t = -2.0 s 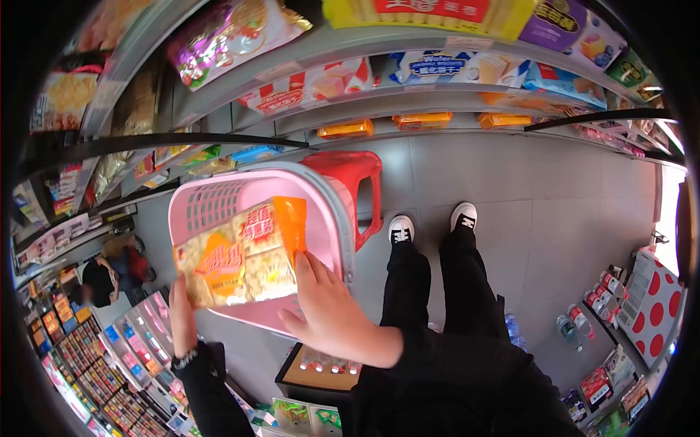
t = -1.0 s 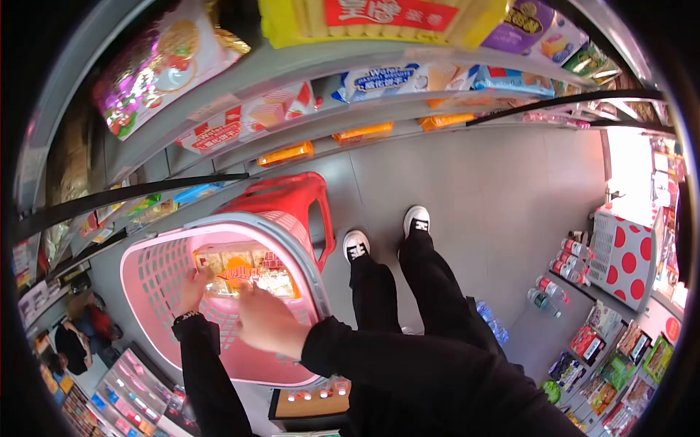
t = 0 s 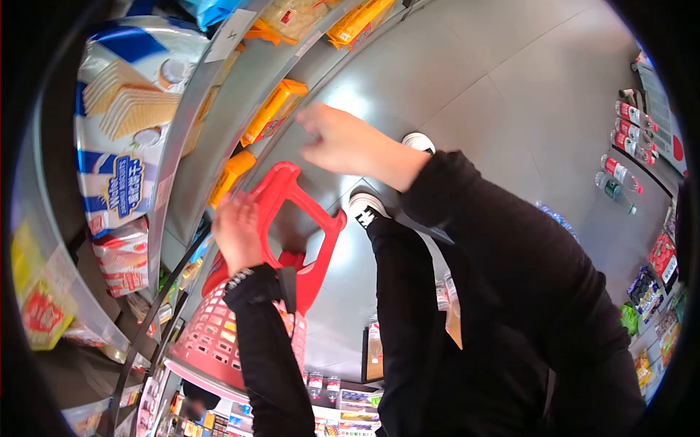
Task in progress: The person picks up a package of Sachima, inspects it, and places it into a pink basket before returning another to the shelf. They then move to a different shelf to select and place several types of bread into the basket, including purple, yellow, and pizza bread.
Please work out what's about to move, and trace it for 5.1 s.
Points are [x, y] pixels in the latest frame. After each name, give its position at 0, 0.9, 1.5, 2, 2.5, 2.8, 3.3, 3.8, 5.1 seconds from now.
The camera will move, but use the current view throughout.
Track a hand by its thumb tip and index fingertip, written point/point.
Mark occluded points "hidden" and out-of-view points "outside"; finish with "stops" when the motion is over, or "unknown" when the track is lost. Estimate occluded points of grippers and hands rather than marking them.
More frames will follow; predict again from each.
clear Sachima pack with orange ends: [200, 118] [204, 112] [236, 138] [333, 350] [223, 406] [238, 350] [246, 326] stops
clear Sachima pack with orange ends: [291, 17] [291, 17] [291, 17] [291, 17] [291, 17] [291, 17] [291, 17] [291, 17] outside
left hand: [228, 199]/[227, 191] [174, 157]/[176, 150] [210, 204]/[217, 186] [306, 419]/[275, 382] [221, 427]/[214, 415] [209, 377]/[212, 367] [214, 355]/[220, 347] outside/[209, 432] [307, 25]/[279, 17]
right hand: [304, 153]/[303, 125] [237, 78]/[233, 70] [273, 118]/[285, 89] [445, 398]/[481, 378] outside [261, 401]/[253, 370] [259, 379]/[256, 350] [246, 421]/[229, 406] outside

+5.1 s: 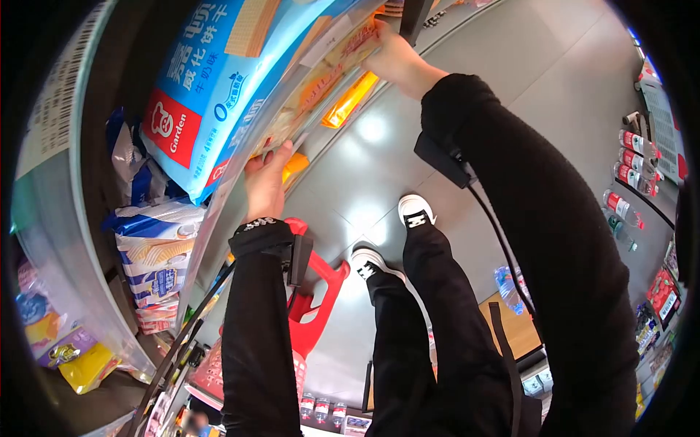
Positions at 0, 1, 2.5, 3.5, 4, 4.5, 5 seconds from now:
clear Sachima pack with orange ends: [317, 87] [371, 225] [250, 377] stops
clear Sachima pack with orange ends: hidden hidden hidden hidden [334, 37] [313, 59] [296, 79]
left hand: [288, 144]/[265, 127] [340, 284]/[323, 264] [206, 402]/[217, 389] [254, 384]/[244, 366] [271, 168]/[257, 154] [260, 121]/[243, 113] [245, 139]/[237, 126]
right hand: [344, 62]/[366, 31] [434, 238]/[444, 204] [258, 425]/[248, 409] [335, 311]/[329, 269] [378, 136]/[377, 115] [310, 33]/[340, 9] [328, 33]/[335, 11]

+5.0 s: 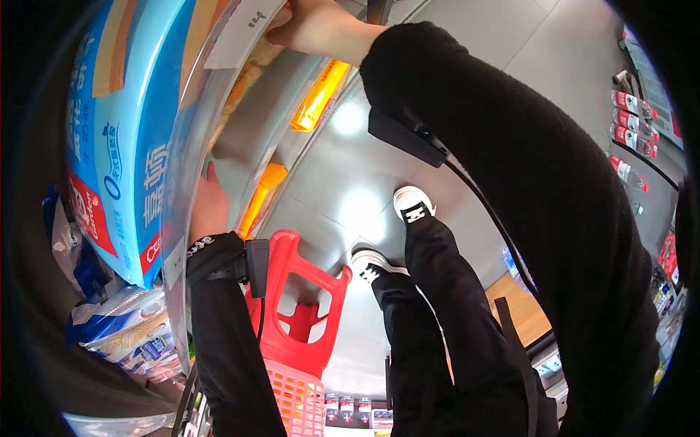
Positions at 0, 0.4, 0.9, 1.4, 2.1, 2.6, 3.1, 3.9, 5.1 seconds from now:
clear Sachima pack with orange ends: [243, 85] [238, 123] [329, 300] outside outside outside outside outside hidden
yellow-orange Sachima bag with red label: [320, 95] [320, 95] [320, 95] [320, 95] [320, 95] [320, 95] [320, 95] [320, 95] [329, 108]
left hand: [207, 164]/[195, 152] [210, 191]/[200, 177] [312, 338]/[278, 314] outside outside [239, 436]/[237, 426] outside [378, 253]/[382, 234] [320, 154]/[310, 142]
right hand: [275, 18]/outside [274, 46]/[281, 10] [423, 270]/[446, 235] outside outside outside outside [521, 213]/[518, 200] [373, 109]/[368, 74]

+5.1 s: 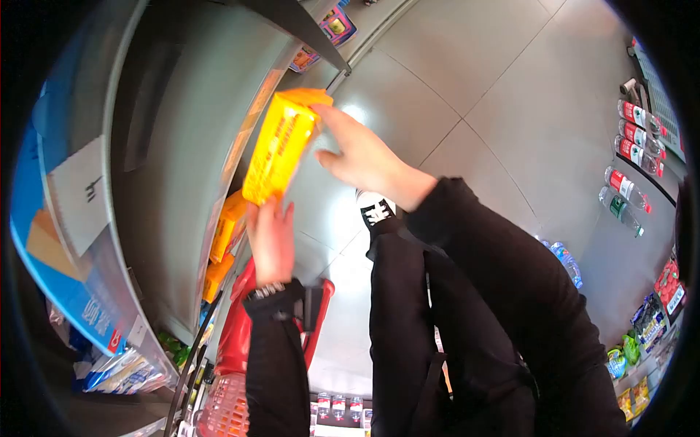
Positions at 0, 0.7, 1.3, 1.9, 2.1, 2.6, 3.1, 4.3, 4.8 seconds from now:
yellow-orange Sachima bag with red label: [282, 144] [182, 126] [189, 146] [186, 158] stops
yellow-orange Sachima bag with red label: [227, 224] [227, 224] [227, 224] [227, 224] [227, 224] [226, 226] [258, 287] [174, 280] [174, 280]
left hand: [270, 200]/[264, 182] [149, 221]/[151, 196] [142, 235]/[156, 211] [243, 307]/[245, 294] [230, 282]/[234, 273] [208, 254]/[211, 246] [238, 336]/[233, 311] [193, 337]/[185, 324] [242, 326]/[237, 317]
right hand: [317, 154]/[315, 109] [219, 142]/[206, 82] [216, 129]/[199, 73] [315, 256]/[308, 238] [279, 246]/[278, 228] [239, 236]/[234, 214] [293, 303]/[273, 272] [223, 317]/[199, 293] [246, 305]/[228, 284]

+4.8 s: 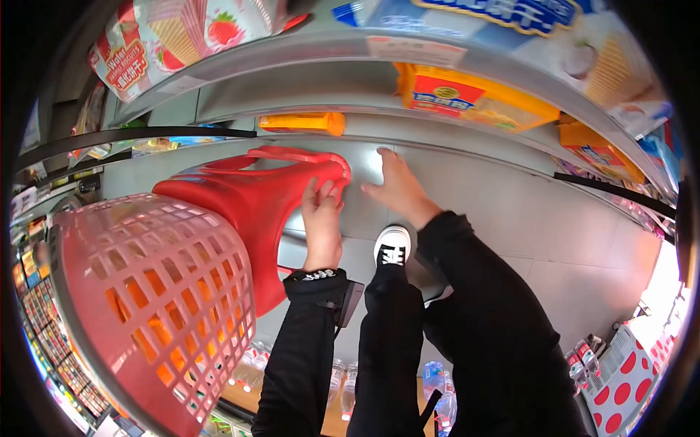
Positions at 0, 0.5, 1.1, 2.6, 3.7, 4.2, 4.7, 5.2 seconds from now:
yellow-orange Sachima bag with red label: [301, 123] [295, 122] [319, 132] [267, 89] hidden [284, 86] stops
left hand: [332, 195]/[315, 178] [329, 182]/[314, 170] [335, 190]/[329, 181] [312, 121]/[272, 103] outside [92, 369]/[105, 344] [93, 399]/[98, 363] unknown
right hand: [367, 186]/[380, 149] [320, 141]/[325, 118] [346, 145]/[352, 120] [287, 89]/[283, 86] outside [77, 359]/[44, 306] unknown

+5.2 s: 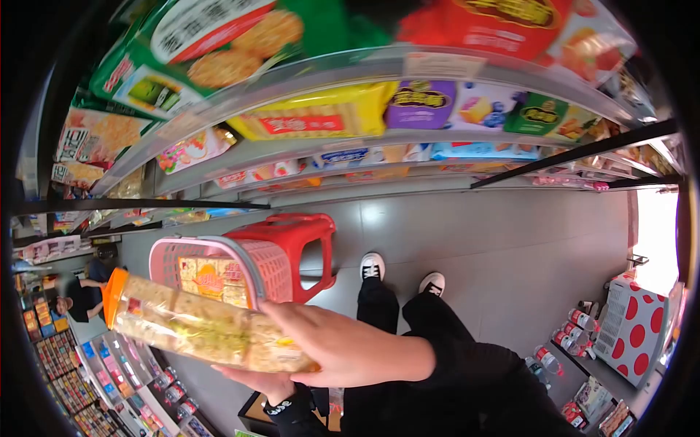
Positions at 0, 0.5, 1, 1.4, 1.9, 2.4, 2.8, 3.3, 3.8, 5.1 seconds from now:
clear Sachima pack with orange ends: [208, 326] [451, 283] [446, 245] [430, 200] [430, 189] [427, 186] [432, 175] [437, 175] hidden hidden
left hand: [215, 365]/[219, 326] [405, 305]/[408, 290] [424, 246]/[426, 244] [414, 199]/[414, 201] [413, 191]/[406, 202] [385, 181]/[382, 179] [397, 175]/[394, 170] [398, 194]/[386, 186] [421, 266]/[420, 262] [185, 279]/[174, 272]
right hand: [296, 373]/[265, 304] [481, 315]/[477, 277] [465, 248]/[457, 251] [462, 217]/[455, 217] [438, 209]/[446, 198] [435, 207]/[446, 194] [450, 177]/[453, 167] [443, 209]/[445, 195] [437, 285]/[434, 280] [224, 310]/[238, 280]

